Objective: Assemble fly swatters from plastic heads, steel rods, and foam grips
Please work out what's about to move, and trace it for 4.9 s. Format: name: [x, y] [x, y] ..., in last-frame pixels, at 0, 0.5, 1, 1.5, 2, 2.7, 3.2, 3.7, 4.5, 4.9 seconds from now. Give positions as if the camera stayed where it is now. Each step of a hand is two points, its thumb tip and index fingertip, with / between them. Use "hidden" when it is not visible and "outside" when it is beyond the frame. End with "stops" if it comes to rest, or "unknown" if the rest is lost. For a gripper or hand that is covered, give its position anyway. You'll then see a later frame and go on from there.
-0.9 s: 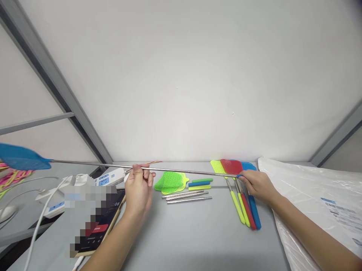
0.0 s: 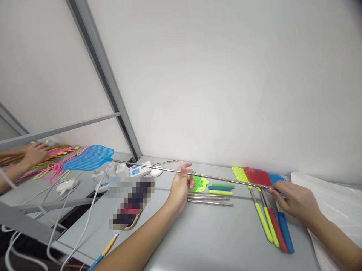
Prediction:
blue telescopic fly swatter: [173, 171] [187, 177] [189, 177] [186, 177] [187, 175] [208, 173] [218, 175] [220, 178] [226, 182] [218, 178]
left hand: [183, 167]/[192, 165] [193, 174]/[203, 175] [187, 171]/[196, 175] [149, 165]/[160, 167] [130, 161]/[138, 165] [147, 158]/[153, 163] [166, 163]/[170, 168] [170, 164]/[176, 169] [179, 167]/[180, 173] [170, 160]/[171, 164]
right hand: [271, 190]/[278, 194] [270, 191]/[279, 195] [268, 191]/[278, 194] [269, 190]/[281, 194] [269, 190]/[283, 195] [270, 188]/[284, 194] [272, 190]/[287, 196] unknown

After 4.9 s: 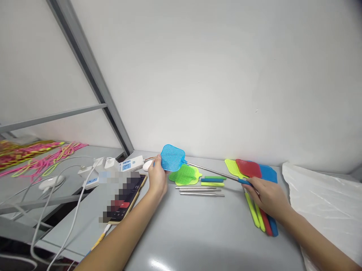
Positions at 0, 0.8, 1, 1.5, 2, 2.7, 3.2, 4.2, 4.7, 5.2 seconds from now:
blue telescopic fly swatter: [210, 171] [203, 175] [199, 172] [206, 180] [198, 174] [208, 177] [208, 171] [205, 178] [210, 182] [240, 162]
left hand: [161, 154]/[163, 158] [179, 163]/[181, 176] [172, 158]/[171, 169] [194, 172]/[192, 189] [175, 162]/[174, 175] [205, 182]/[200, 194] [196, 173]/[193, 184] [187, 166]/[188, 164] [177, 161]/[180, 160] [187, 169]/[196, 169]
right hand: [246, 186]/[249, 187] [241, 191]/[245, 195] [241, 191]/[242, 193] [231, 196]/[237, 201] [235, 194]/[241, 200] [239, 193]/[239, 195] [240, 191]/[236, 188] [232, 198]/[228, 193] [237, 199]/[232, 194] [271, 177]/[275, 179]

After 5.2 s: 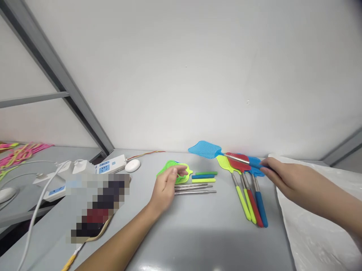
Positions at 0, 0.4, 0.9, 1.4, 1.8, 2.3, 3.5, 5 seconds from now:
blue telescopic fly swatter: [232, 157] [260, 175] [245, 178] [252, 178] [254, 181] [255, 178] [254, 182] [254, 182]
steel rod: [194, 193] [194, 193] [194, 193] [194, 193] [194, 193] [194, 193] [194, 193] [171, 186]
left hand: [176, 170]/[186, 167] [198, 190]/[203, 193] [193, 186]/[196, 191] [195, 187]/[197, 192] [195, 190]/[198, 194] [189, 182]/[190, 186] [184, 177]/[186, 177] [173, 167]/[167, 184]
right hand: [264, 171]/[267, 173] [277, 194]/[276, 200] [255, 193]/[256, 198] [256, 189]/[258, 197] [259, 192]/[260, 201] [253, 187]/[257, 199] [222, 188]/[221, 194] [217, 181]/[215, 178]

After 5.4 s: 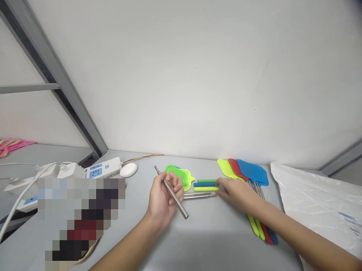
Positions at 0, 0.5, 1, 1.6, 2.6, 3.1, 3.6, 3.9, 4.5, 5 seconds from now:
steel rod: [171, 192] [163, 178] [174, 185] [190, 200] [175, 185] [175, 184] [177, 185] [184, 189] [194, 189] [197, 190]
yellow foam grip: [206, 189] [217, 183] [215, 189] [207, 189] stops
green foam grip: [208, 181] [208, 181] [208, 181] [208, 181] [223, 196] [222, 202] [224, 202] [222, 203] [223, 198] [225, 197]
left hand: [169, 172]/[173, 185] [157, 168]/[168, 176] [175, 172]/[181, 185] [190, 180]/[193, 200] [171, 175]/[180, 185] [174, 175]/[182, 184] [178, 175]/[187, 185] [190, 181]/[201, 191] [179, 173]/[190, 180] [185, 176]/[200, 180]
right hand: [219, 190]/[219, 189] [230, 188]/[230, 191] [231, 195]/[231, 195] [221, 180]/[220, 181] [235, 208]/[235, 206] [239, 212]/[236, 209] [240, 212]/[238, 210] [238, 212]/[236, 210] [239, 206]/[236, 205] [242, 204]/[239, 203]

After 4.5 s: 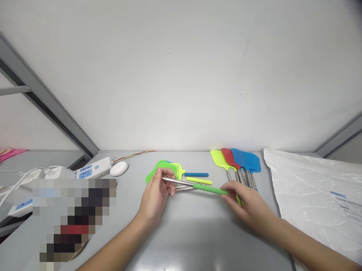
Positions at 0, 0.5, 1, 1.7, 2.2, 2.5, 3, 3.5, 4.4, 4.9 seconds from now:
steel rod: [182, 183] [186, 184] [182, 187] [213, 169] [209, 170] [208, 171] [207, 170] [194, 167] [196, 189] [202, 193]
green foam grip: [210, 189] [213, 188] [208, 198] [215, 195] [212, 193] [213, 193] [215, 193] [213, 188] [209, 208] [211, 216]
left hand: [162, 168]/[174, 175] [168, 171]/[185, 174] [168, 170]/[181, 181] [220, 154]/[222, 171] [215, 156]/[212, 174] [213, 157]/[212, 176] [201, 145]/[206, 165] [178, 142]/[188, 157] [180, 163]/[190, 179] [193, 166]/[200, 186]
right hand: [225, 196]/[222, 195] [228, 193]/[226, 193] [223, 208]/[221, 209] [220, 210]/[211, 195] [221, 204]/[212, 194] [219, 203]/[212, 193] [219, 207]/[223, 211] [224, 205]/[236, 217] [212, 219]/[219, 234] [211, 226]/[218, 242]

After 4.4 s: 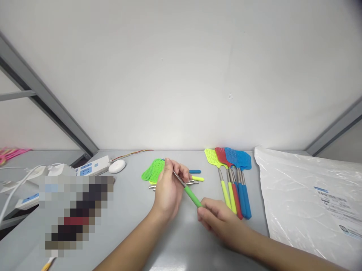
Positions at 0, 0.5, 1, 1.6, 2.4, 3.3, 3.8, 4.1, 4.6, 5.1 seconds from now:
steel rod: [182, 182] [189, 186] [193, 187] [199, 188] [175, 184] [179, 177] [174, 183] [176, 185] [185, 182] [184, 181]
green foam grip: [195, 199] [197, 206] [201, 207] [206, 208] [190, 202] [192, 200] [194, 196] [195, 195] [200, 190] [200, 190]
left hand: [169, 159]/[178, 173] [181, 162]/[188, 180] [187, 167]/[194, 184] [195, 169]/[201, 188] [165, 167]/[175, 180] [176, 172]/[187, 183] [161, 154]/[164, 162] [164, 172]/[163, 166] [166, 178]/[165, 166] [154, 169]/[162, 157]
right hand: [198, 210]/[204, 222] [197, 216]/[203, 230] [200, 213]/[206, 230] [203, 211]/[207, 228] [195, 215]/[210, 229] [196, 215]/[203, 233] [203, 205]/[204, 223] [206, 200]/[205, 221] [209, 192]/[210, 211] [209, 195]/[207, 212]

